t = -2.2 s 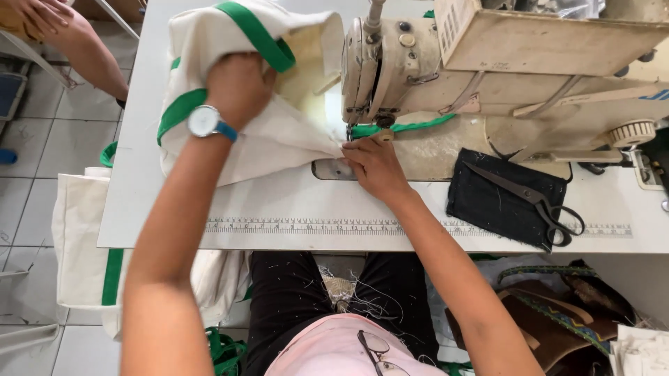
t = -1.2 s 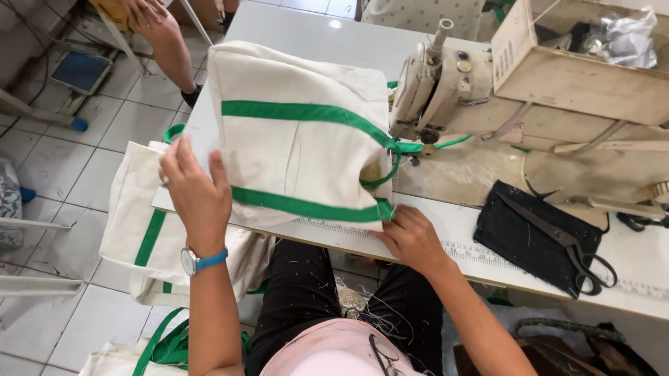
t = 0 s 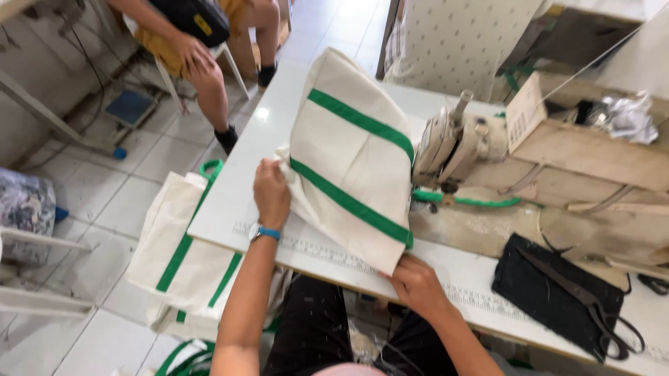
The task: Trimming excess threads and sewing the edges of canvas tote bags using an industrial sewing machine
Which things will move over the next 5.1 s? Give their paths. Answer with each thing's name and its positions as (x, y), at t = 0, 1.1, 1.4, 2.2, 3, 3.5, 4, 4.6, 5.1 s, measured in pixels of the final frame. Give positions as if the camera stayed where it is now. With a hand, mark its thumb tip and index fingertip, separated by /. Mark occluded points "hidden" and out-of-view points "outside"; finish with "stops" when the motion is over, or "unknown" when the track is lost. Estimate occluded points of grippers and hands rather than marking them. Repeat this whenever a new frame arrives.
white canvas tote bag with green handles: (350, 162) (312, 164) (313, 188) (327, 166) (329, 182) (327, 177) (319, 166) (338, 136) (341, 132)
left hand: (274, 167)/(275, 169) (366, 293)/(354, 267) (385, 283)/(373, 282) (392, 243)/(399, 232) (397, 253)/(405, 235) (392, 257)/(403, 232) (395, 249)/(405, 225) (401, 205)/(403, 185) (401, 176)/(396, 171)
right hand: (384, 271)/(380, 270) (377, 271)/(375, 270) (379, 278)/(378, 278) (385, 280)/(379, 278) (394, 280)/(386, 274) (396, 276)/(388, 275) (400, 266)/(394, 266) (403, 224)/(398, 222) (407, 215)/(401, 210)

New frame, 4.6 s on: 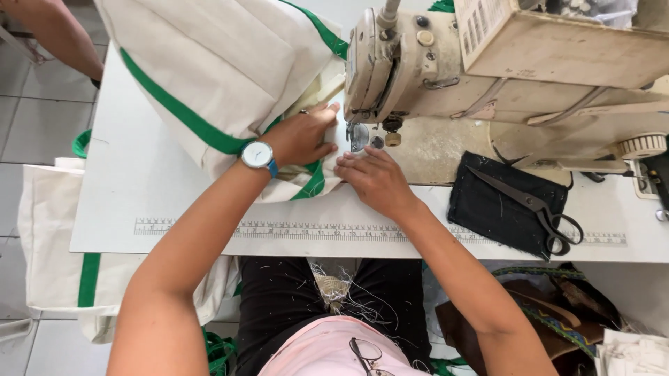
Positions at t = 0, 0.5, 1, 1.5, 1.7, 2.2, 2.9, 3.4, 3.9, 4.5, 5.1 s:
white canvas tote bag with green handles: (230, 73) (234, 66) (216, 37) (220, 209) (234, 207) (234, 205) (229, 216) (230, 211) (225, 207) (223, 191) (237, 165)
left hand: (335, 150)/(333, 123) (329, 111)/(322, 105) (301, 99)/(275, 87) (324, 313)/(313, 299) (366, 261)/(346, 239) (331, 217)/(319, 209) (372, 289)/(344, 272) (342, 211)/(347, 198) (334, 197)/(344, 186) (333, 199)/(342, 180) (339, 163)/(342, 144)
right hand: (341, 173)/(335, 172) (344, 160)/(336, 156) (343, 160)/(336, 157) (334, 186)/(323, 173) (350, 202)/(338, 182) (350, 203)/(335, 182) (357, 232)/(329, 209) (362, 234)/(339, 221) (351, 239)/(339, 227) (361, 221)/(344, 217) (372, 175)/(351, 177)

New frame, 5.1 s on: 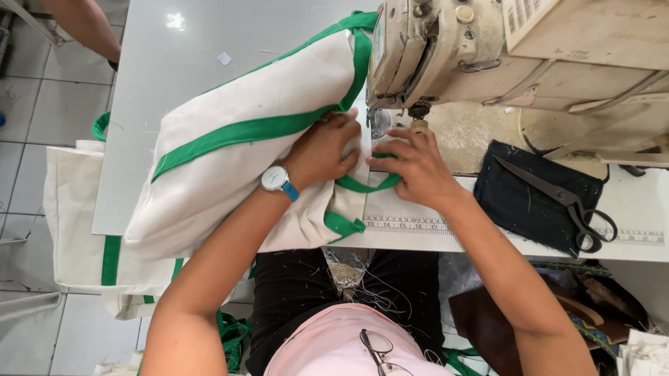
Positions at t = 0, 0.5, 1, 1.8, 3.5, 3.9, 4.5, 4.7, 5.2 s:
white canvas tote bag with green handles: (256, 151) (257, 133) (260, 121) (261, 138) (258, 127) (261, 123) (218, 185) (225, 191) (231, 195)
left hand: (360, 152)/(363, 131) (372, 147)/(365, 99) (370, 136)/(365, 90) (314, 31)/(331, 33) (383, 142)/(369, 92) (390, 135)/(367, 86) (341, 171)/(347, 149) (351, 176)/(336, 155) (347, 174)/(338, 169)
right hand: (394, 165)/(371, 166) (431, 168)/(422, 152) (607, 168)/(604, 159) (604, 159)/(610, 154) unknown

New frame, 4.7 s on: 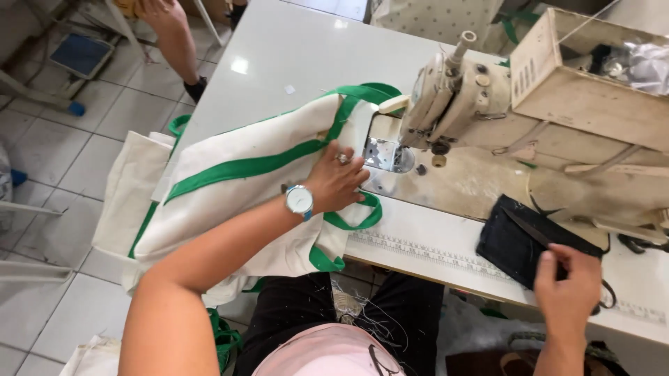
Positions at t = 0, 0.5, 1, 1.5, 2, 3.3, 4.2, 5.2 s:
white canvas tote bag with green handles: (256, 188) (259, 194) (260, 195) (253, 192) (252, 193) (248, 196) outside (268, 210)
large black scissors: (552, 249) (550, 249) (559, 253) (431, 217) (433, 207) (562, 259) stops
left hand: (365, 198)/(356, 178) (362, 195)/(355, 190) (361, 178)/(358, 178) (360, 176)/(356, 175) (364, 170)/(360, 173) (322, 63)/(322, 67) outside (156, 245)/(174, 237)
right hand: (550, 255)/(553, 247) (520, 238)/(533, 218) (533, 228)/(530, 221) (378, 198)/(387, 197) (385, 187)/(382, 185) (529, 221)/(530, 212) (476, 229)/(474, 224) (377, 198)/(377, 200)

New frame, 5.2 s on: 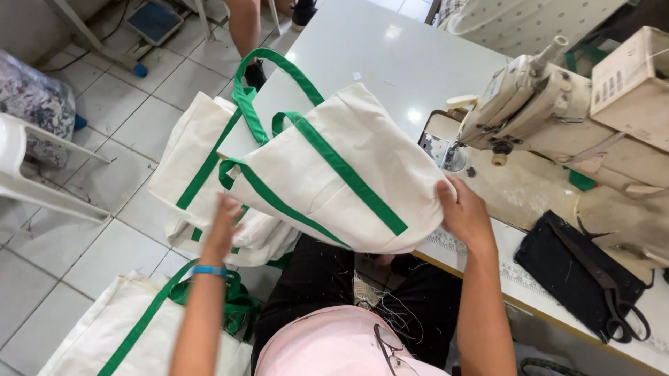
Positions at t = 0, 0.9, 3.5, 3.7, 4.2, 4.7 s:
white canvas tote bag with green handles: (334, 172) (105, 311) (171, 338) stops
white canvas tote bag with green handles: (204, 167) (204, 167) hidden (333, 100) (318, 126) (320, 130)
left hand: (216, 192)/(228, 190) (176, 181)/(124, 194) unknown
right hand: (437, 181)/(432, 187) (235, 339)/(195, 356) (490, 227)/(489, 221) (490, 228)/(486, 222) (482, 223)/(481, 215) (596, 296)/(637, 288)

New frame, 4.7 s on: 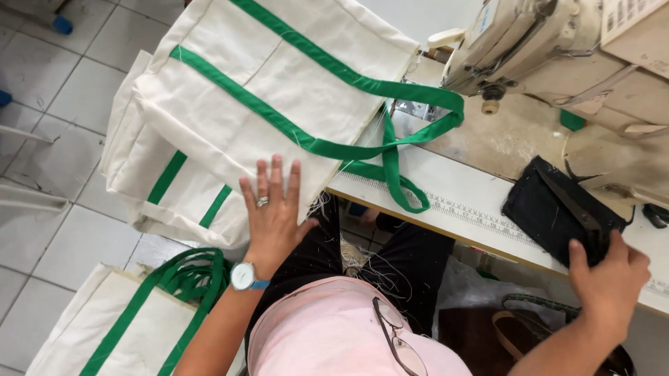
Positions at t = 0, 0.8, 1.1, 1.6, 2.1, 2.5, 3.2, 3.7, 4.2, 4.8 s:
white canvas tote bag with green handles: (277, 89) (285, 102) (285, 102) (285, 102) (285, 102) (285, 102) (285, 102) (285, 102) (277, 84) (274, 80)
large black scissors: (587, 221) (592, 250) (440, 255) (362, 236) (408, 254) (393, 252) (365, 227) (443, 249) (574, 215) (577, 222)
left hand: (312, 220)/(297, 163) (334, 223)/(339, 222) (333, 238)/(338, 235) (334, 242)/(342, 237) (352, 254)/(350, 222) (338, 208)/(345, 204) (337, 209)/(328, 222) (374, 264)/(369, 255) (371, 176)/(375, 143) (311, 85)/(324, 63)
right hand: (577, 242)/(616, 230) (583, 286)/(600, 294) (447, 293)/(463, 280) (373, 258)/(380, 253) (410, 281)/(422, 274) (397, 292)/(413, 287) (375, 256)/(381, 250) (442, 277)/(441, 275) (580, 257)/(590, 247) (582, 260)/(589, 253)

